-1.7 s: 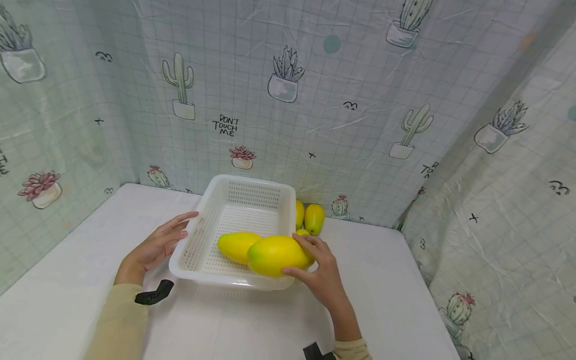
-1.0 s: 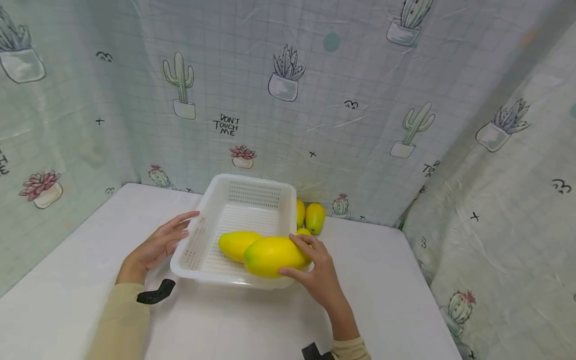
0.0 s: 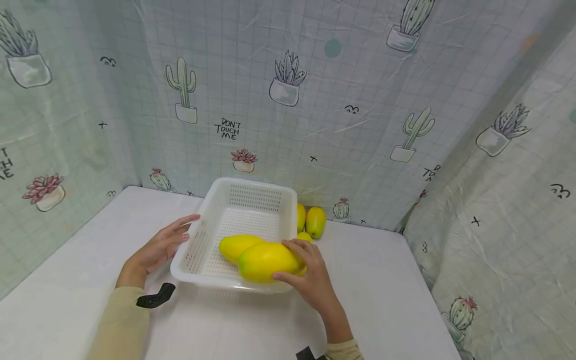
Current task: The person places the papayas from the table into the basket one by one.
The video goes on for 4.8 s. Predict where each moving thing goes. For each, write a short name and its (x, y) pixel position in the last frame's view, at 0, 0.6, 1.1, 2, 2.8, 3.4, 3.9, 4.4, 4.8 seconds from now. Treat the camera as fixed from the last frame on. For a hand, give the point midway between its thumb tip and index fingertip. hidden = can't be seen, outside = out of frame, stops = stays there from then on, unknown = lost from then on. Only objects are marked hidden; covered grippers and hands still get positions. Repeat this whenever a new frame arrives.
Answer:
yellow papaya: (270, 262) (269, 261) (267, 262) (265, 262) (265, 266) (264, 266) (249, 263) stops
right hand: (276, 259) (273, 259) (270, 258) (266, 259) (265, 260) (269, 258) (275, 254) (287, 249) (293, 248)

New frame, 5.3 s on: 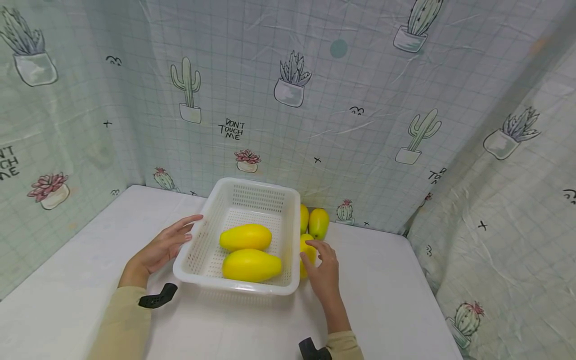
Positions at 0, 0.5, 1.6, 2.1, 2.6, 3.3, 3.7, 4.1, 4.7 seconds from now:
yellow papaya: (307, 255) (307, 255) (309, 253) (309, 251) (309, 251) (311, 252) (314, 245) (316, 239) (320, 237)
right hand: (301, 248) (303, 249) (303, 250) (301, 253) (304, 252) (308, 250) (310, 247) (312, 245) (314, 242)

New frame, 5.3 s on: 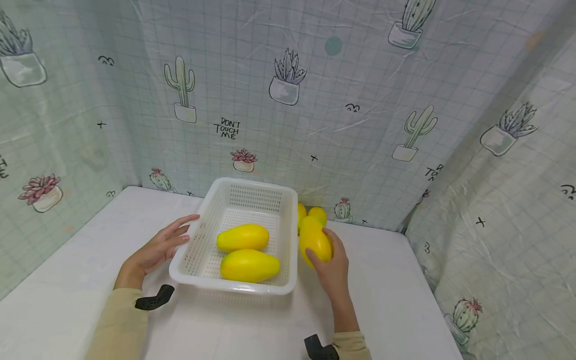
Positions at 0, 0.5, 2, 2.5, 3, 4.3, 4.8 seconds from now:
yellow papaya: (314, 241) (314, 240) (307, 236) (302, 236) (297, 235) (283, 234) (276, 236)
right hand: (314, 239) (314, 237) (305, 234) (300, 234) (294, 233) (280, 233) (273, 235)

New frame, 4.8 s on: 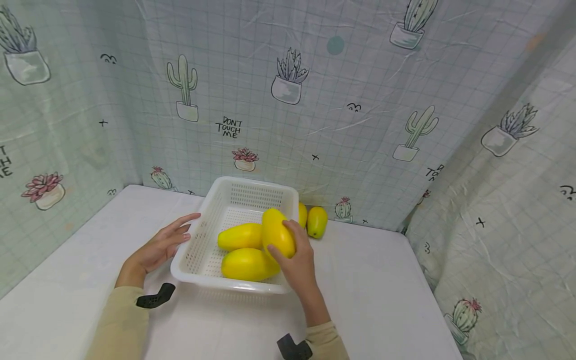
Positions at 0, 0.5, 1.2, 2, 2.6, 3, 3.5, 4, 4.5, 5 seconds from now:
yellow papaya: (277, 235) (273, 238) (272, 242) (264, 223) stops
right hand: (274, 233) (268, 237) (268, 238) (287, 232) (296, 231) (302, 230) (306, 228) (310, 227) stops

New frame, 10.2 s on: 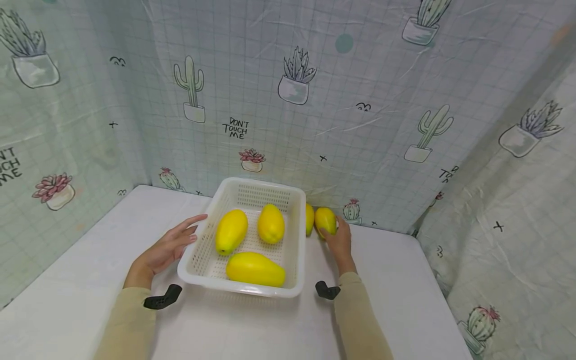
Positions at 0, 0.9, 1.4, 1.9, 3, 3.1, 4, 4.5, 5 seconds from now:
yellow papaya: (326, 222) (325, 222) (326, 222) (328, 222) (333, 220) (333, 220) (335, 218) stops
right hand: (327, 222) (326, 222) (327, 222) (329, 222) (335, 221) (335, 220) (338, 217) stops

